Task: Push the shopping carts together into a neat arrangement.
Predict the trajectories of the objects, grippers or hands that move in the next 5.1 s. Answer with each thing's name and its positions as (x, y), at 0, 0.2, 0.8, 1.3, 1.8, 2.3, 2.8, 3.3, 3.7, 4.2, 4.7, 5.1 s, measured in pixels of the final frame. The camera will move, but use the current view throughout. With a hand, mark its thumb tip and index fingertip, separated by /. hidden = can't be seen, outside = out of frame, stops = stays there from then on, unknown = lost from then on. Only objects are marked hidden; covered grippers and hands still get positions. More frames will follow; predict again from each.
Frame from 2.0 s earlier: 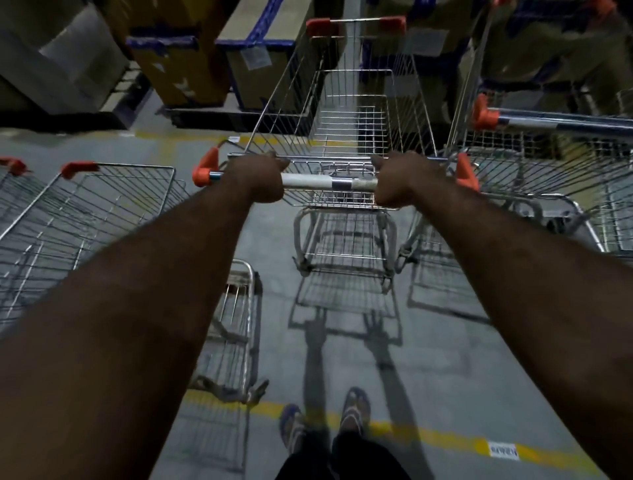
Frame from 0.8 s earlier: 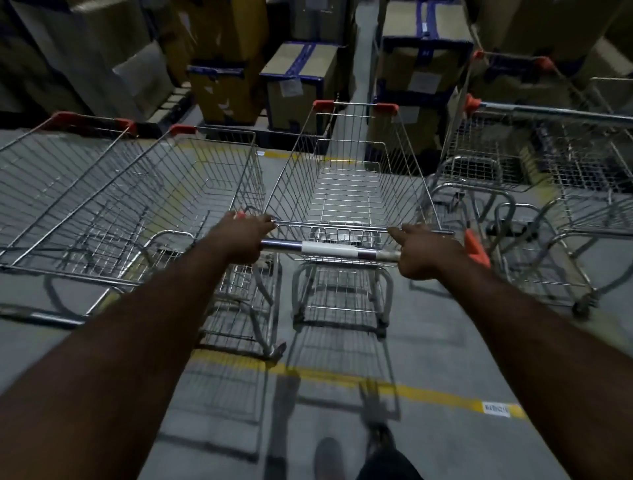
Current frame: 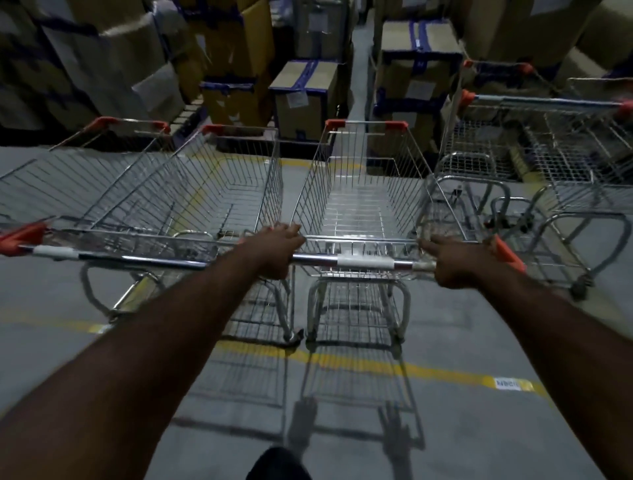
wire shopping cart with white label on handle: (358, 213) (350, 221) (325, 223) (323, 226) (323, 225) (328, 227) (351, 235) (376, 241) (301, 215) stops
left hand: (283, 267)/(306, 232) (267, 280)/(285, 241) (254, 288)/(263, 267) (255, 289)/(265, 272) (256, 284)/(265, 265) (256, 287)/(261, 271) (250, 286)/(267, 265) (391, 292)/(392, 255) (511, 270)/(533, 226) (588, 189)/(604, 161) (575, 128)/(584, 109) (554, 112)/(559, 85)
right hand: (440, 273)/(419, 235) (441, 288)/(419, 248) (328, 294)/(347, 286) (325, 290)/(337, 279) (417, 306)/(435, 279) (445, 315)/(465, 284) (498, 311)/(477, 294) (458, 313)/(466, 287) (542, 268)/(550, 224) outside outside (610, 103)/(608, 87)

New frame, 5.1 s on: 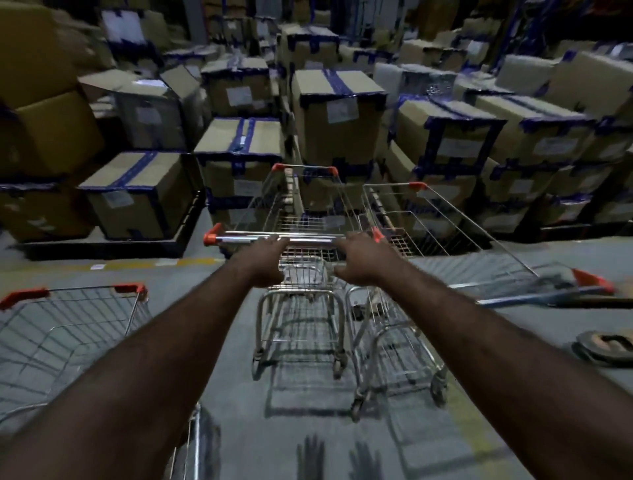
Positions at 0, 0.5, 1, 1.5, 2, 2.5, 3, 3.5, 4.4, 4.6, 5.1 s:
wire shopping cart with two orange front corners: (305, 233) (303, 237) (304, 226) (296, 237) (283, 270) (298, 288) (303, 313) (290, 341) (288, 381) (279, 387) (274, 396)
left hand: (280, 275)/(287, 237) (258, 258)/(265, 229) (254, 233)/(260, 222) (250, 259)/(257, 243) (239, 338)/(251, 305) (208, 412)/(234, 368) outside outside outside outside outside
right hand: (329, 270)/(332, 242) (326, 256)/(326, 226) (322, 234)/(315, 224) (333, 260)/(319, 234) (351, 324)/(327, 292) (367, 379)/(357, 351) (395, 460)/(382, 424) outside outside outside outside

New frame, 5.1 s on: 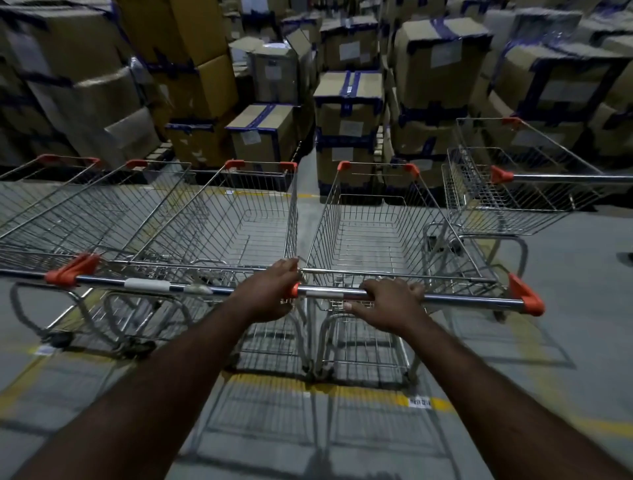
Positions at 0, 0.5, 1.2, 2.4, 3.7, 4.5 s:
left hand: (290, 304)/(303, 273) (299, 313)/(307, 280) (306, 317)/(308, 270) (301, 299)/(305, 268) (296, 295)/(298, 273) (293, 294)/(295, 280)
right hand: (342, 301)/(358, 292) (351, 303)/(371, 306) (351, 310)/(372, 309) (467, 311)/(485, 289) (472, 303)/(472, 285) (452, 303)/(468, 273)

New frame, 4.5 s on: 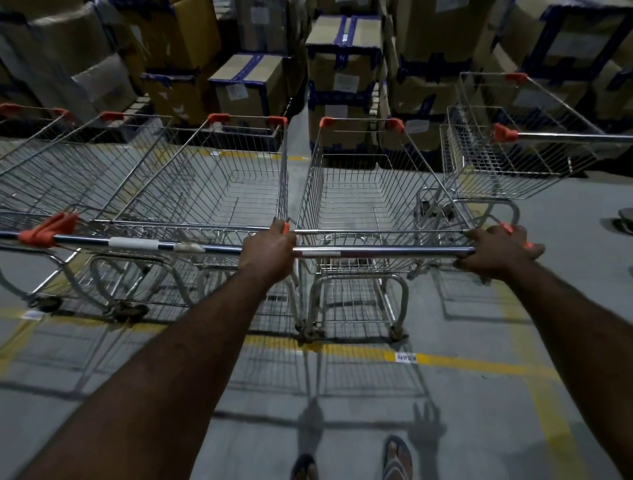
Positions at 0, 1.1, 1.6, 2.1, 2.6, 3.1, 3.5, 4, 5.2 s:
wire shopping cart with two orange front corners: (358, 203) (337, 194) stops
wire shopping cart with one orange front corner: (509, 144) (509, 144) (509, 144) (507, 137) (491, 143) (488, 128) (486, 124) (476, 128) (494, 163)
left hand: (288, 255)/(290, 241) (529, 190)/(536, 154) (597, 151)/(601, 129) (546, 149)/(546, 130) (536, 144)/(529, 136) (536, 125)/(529, 105) (535, 118)/(522, 104) (530, 128)/(515, 112) (556, 177)/(540, 157)
right hand: (449, 264)/(467, 234) (545, 192)/(550, 151) outside (609, 137)/(615, 115) (576, 151)/(565, 125) (571, 129)/(559, 109) (568, 122)/(554, 104) (565, 130)/(549, 110) (606, 183)/(596, 158)

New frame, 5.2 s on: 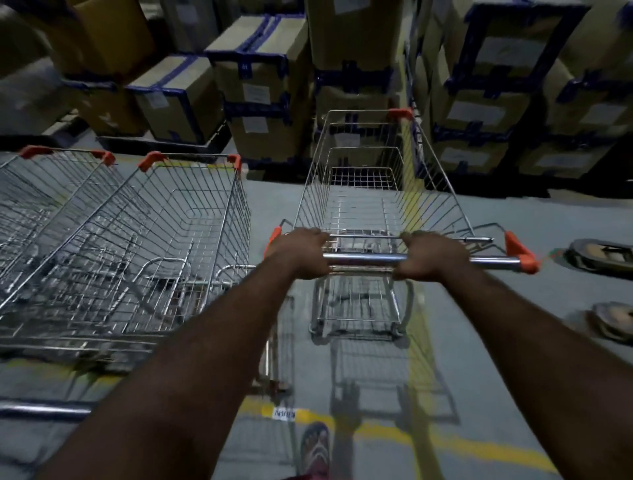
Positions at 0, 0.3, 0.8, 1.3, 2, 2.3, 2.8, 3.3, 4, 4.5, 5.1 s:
wire shopping cart with two orange front corners: (168, 242) (168, 242) (168, 242) (168, 242) (168, 242) (168, 242) (168, 242) (189, 248) (197, 249) stops
wire shopping cart with one orange front corner: (364, 205) (384, 238) (378, 287) (331, 336) (317, 358) (322, 344) (322, 344) (317, 342) (315, 345) (314, 362) (306, 363)
left hand: (331, 264)/(330, 230) (313, 309)/(321, 263) (302, 364)/(307, 311) (230, 444)/(257, 380) (199, 440)/(226, 390) (196, 409)/(218, 380) (191, 415)/(209, 397) (189, 416)/(207, 402) (184, 429)/(202, 389) (187, 450)/(190, 413) (189, 456)/(192, 418)
right hand: (390, 277)/(402, 233) (399, 325)/(402, 269) (416, 385)/(415, 315) (396, 451)/(401, 367) outside/(393, 388) (385, 468)/(388, 375) (377, 470)/(385, 378) (375, 469)/(383, 378) (376, 475)/(383, 413) outside/(387, 415) outside/(393, 444)

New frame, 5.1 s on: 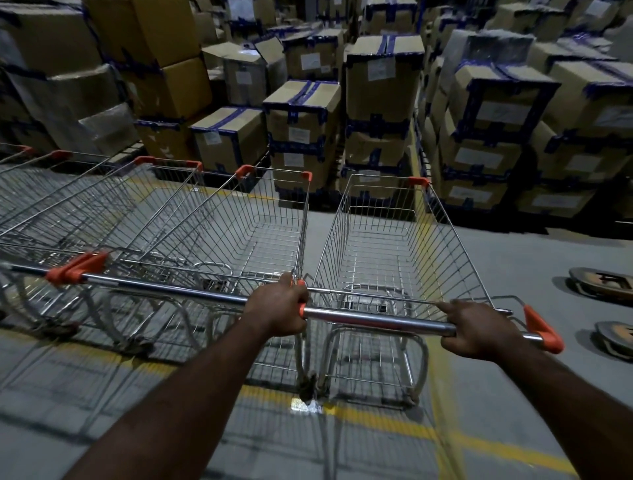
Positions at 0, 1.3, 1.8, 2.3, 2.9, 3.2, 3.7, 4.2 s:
wire shopping cart with white label on handle: (129, 216) (129, 216) (129, 216) (129, 216) (129, 216) (129, 216) (122, 227) (120, 223)
wire shopping cart with two orange front corners: (257, 242) (259, 243) (262, 245) (263, 241) (261, 238) (232, 238) (223, 232) (193, 230)
wire shopping cart with one orange front corner: (384, 260) (384, 261) (383, 262) (383, 264) (363, 250) stops
left hand: (306, 319)/(304, 300) (306, 317)/(304, 295) (306, 318)/(309, 296) (304, 322)/(309, 286) (129, 304)/(130, 286) (57, 305)/(60, 273) (92, 288)/(101, 248) (93, 284)/(112, 245)
right hand: (437, 338)/(439, 321) (425, 334)/(446, 330) (346, 320)/(370, 326) (315, 329)/(331, 314) (169, 315)/(173, 295) (75, 295)/(86, 275) (77, 277)/(102, 259) (78, 277)/(99, 252)

